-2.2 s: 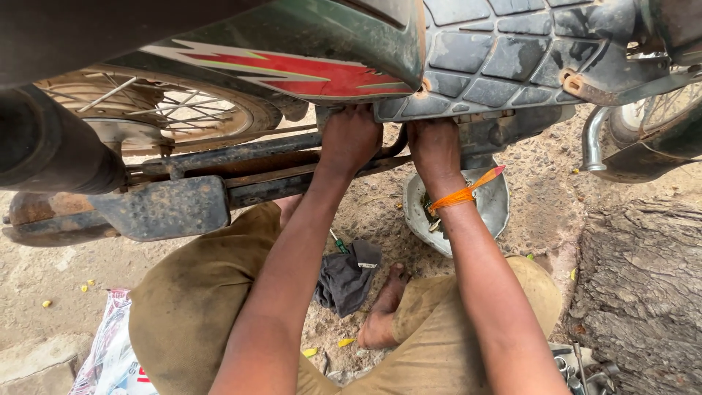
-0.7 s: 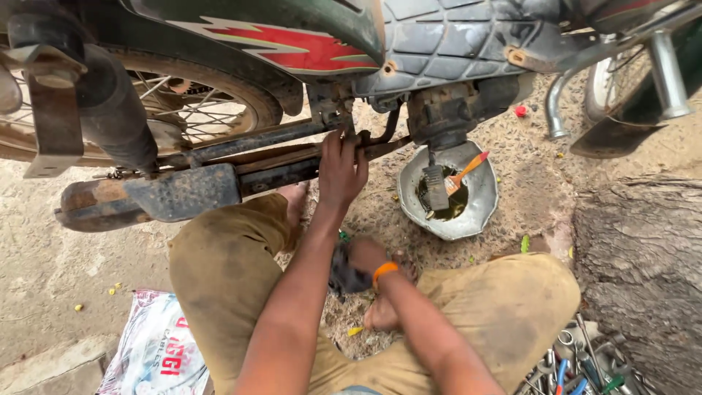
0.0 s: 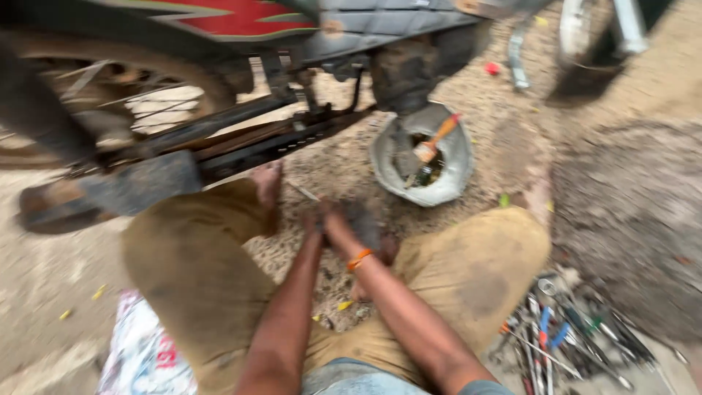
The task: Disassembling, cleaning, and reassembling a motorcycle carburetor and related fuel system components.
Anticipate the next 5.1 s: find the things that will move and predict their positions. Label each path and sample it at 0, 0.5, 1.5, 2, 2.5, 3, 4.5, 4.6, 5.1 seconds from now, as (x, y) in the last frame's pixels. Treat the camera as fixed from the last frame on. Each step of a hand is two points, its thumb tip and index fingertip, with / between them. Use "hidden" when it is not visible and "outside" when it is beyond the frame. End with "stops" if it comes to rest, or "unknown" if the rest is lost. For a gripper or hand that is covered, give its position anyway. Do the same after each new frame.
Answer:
dark grey rag: (356, 228) (347, 206) (313, 259) stops
T-handle socket wrench: hidden hidden hidden hidden (688, 343) (550, 277) (389, 156) stops
left hand: (328, 193)/(322, 196) (366, 216)/(359, 200) (336, 233)/(320, 234) (347, 237)/(337, 233) (364, 233)/(354, 228) (463, 216)/(479, 201) (393, 172)/(390, 157) (400, 176)/(406, 177) (407, 181)/(407, 183)
right hand: (322, 199)/(318, 213) (357, 215)/(353, 207) (581, 268)/(581, 272) (527, 289)/(557, 283) (672, 353)/(694, 336) (639, 336)/(628, 329) (399, 210)/(402, 194) (414, 202)/(398, 207) (418, 210)/(403, 223)

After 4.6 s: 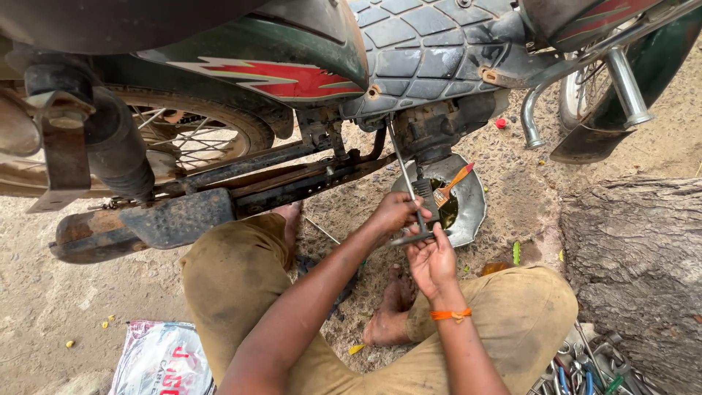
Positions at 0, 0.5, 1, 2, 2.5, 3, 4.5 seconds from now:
dark grey rag: (336, 290) (336, 290) (336, 290) (336, 290) (336, 290) (336, 290) (408, 251)
T-handle socket wrench: (409, 184) (412, 182) (410, 181) (411, 184) (411, 181) (416, 202) (374, 301)
left hand: (417, 201)/(421, 203) (423, 206)/(423, 208) (421, 209)/(419, 206) (418, 201)/(419, 203) (420, 199)/(417, 201) (390, 188)/(389, 191) (431, 205)/(419, 192)
right hand: (431, 225)/(415, 230) (433, 233)/(419, 245) (436, 238)/(429, 240) (414, 217)/(419, 203) (422, 206)/(419, 198) (443, 211)/(439, 215) (423, 225)/(421, 194)

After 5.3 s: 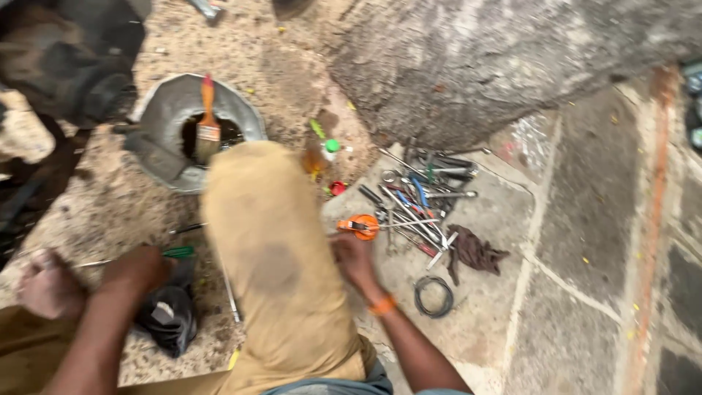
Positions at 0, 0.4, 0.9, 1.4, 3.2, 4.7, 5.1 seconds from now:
dented metal bowl: (200, 133) (200, 133) (200, 133) (200, 133) (94, 194) (137, 135) (131, 163)
left hand: (179, 268)/(162, 269) (175, 235)/(172, 235) (199, 226)/(195, 237) (29, 271)/outside outside unknown
right hand: (332, 246)/(327, 239) (263, 229)/(260, 217) (305, 234)/(304, 226) (305, 185)/(303, 187) (72, 247)/(86, 237) (199, 167)/(210, 164) (206, 179)/(212, 175)

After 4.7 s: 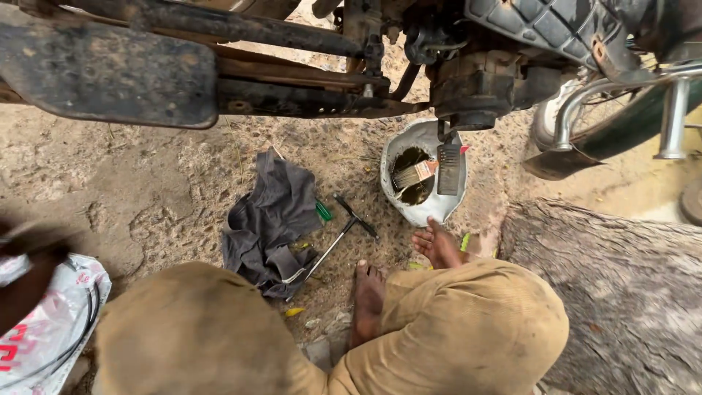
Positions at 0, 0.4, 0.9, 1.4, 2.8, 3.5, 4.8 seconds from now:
dented metal bowl: (423, 173) (389, 176) (376, 190) stops
orange-handled paintbrush: (426, 170) (426, 170) (357, 175) (370, 198) (375, 211) stops
right hand: (423, 223)/(420, 225) (403, 226)/(402, 224) (388, 171)/(394, 161) (392, 207)/(394, 199) (397, 212)/(397, 209) (402, 210)/(403, 205) (406, 214)/(405, 208)

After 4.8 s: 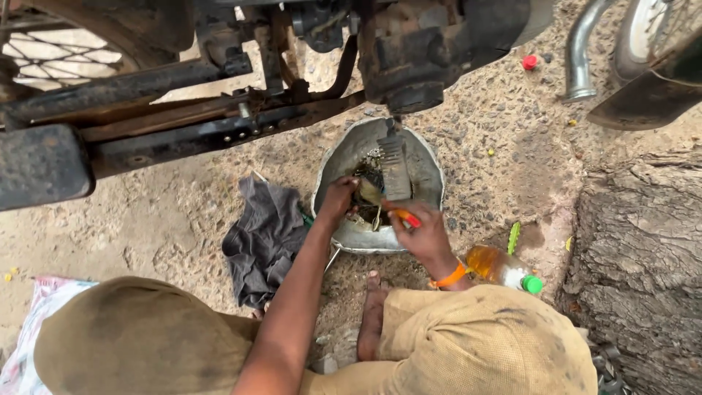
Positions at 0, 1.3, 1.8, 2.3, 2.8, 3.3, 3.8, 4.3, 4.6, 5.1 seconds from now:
orange-handled paintbrush: (389, 206) (389, 206) (407, 214) (399, 202) (407, 213) (396, 203) (378, 219) (387, 215) (389, 207) (384, 216)
small black carburetor part: (361, 194) (358, 195) (356, 200) (357, 200) (359, 200) (358, 198) (348, 197) (351, 194) (346, 185) (347, 181)
left hand: (356, 180)/(364, 183) (355, 174)/(357, 188) (351, 178)/(359, 185) (353, 184)/(360, 191) (366, 193)/(359, 180) (363, 207)/(361, 188) (345, 181)/(356, 184) (349, 181)/(356, 192) (344, 177)/(353, 184) (353, 174)/(358, 179)
right hand: (390, 213)/(388, 206) (388, 218)/(386, 207) (404, 216)/(402, 207) (400, 208)/(400, 202) (405, 214)/(402, 205) (404, 210)/(405, 202) (389, 225)/(386, 217) (393, 221)/(392, 210) (398, 217)/(395, 209) (389, 220)/(385, 212)

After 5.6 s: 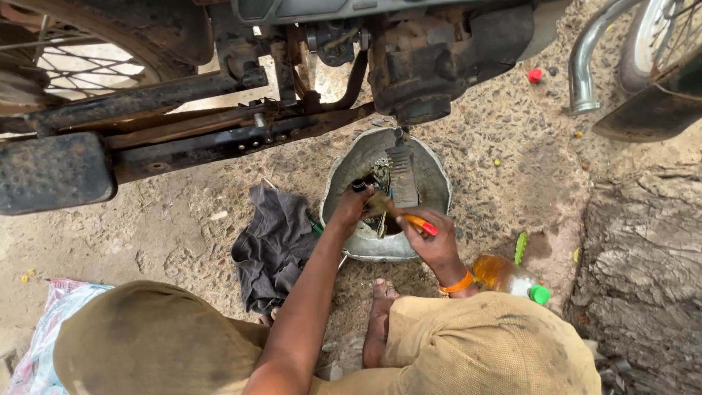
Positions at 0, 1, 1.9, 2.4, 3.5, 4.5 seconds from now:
orange-handled paintbrush: (403, 216) (414, 228) (435, 211) (423, 224) (394, 240) (394, 240)
blue and white toothbrush: (383, 222) (383, 222) (383, 222) (383, 222) (383, 222) (429, 217)
left hand: (369, 186)/(370, 186) (364, 178)/(367, 177) (361, 178)/(365, 195) (362, 181)/(362, 199) (371, 189)/(370, 185) (370, 182)/(379, 189)
right hand: (400, 221)/(401, 213) (415, 232)/(415, 226) (427, 218)/(427, 210) (416, 226)/(415, 219) (413, 219)/(398, 211) (443, 223)/(438, 218)

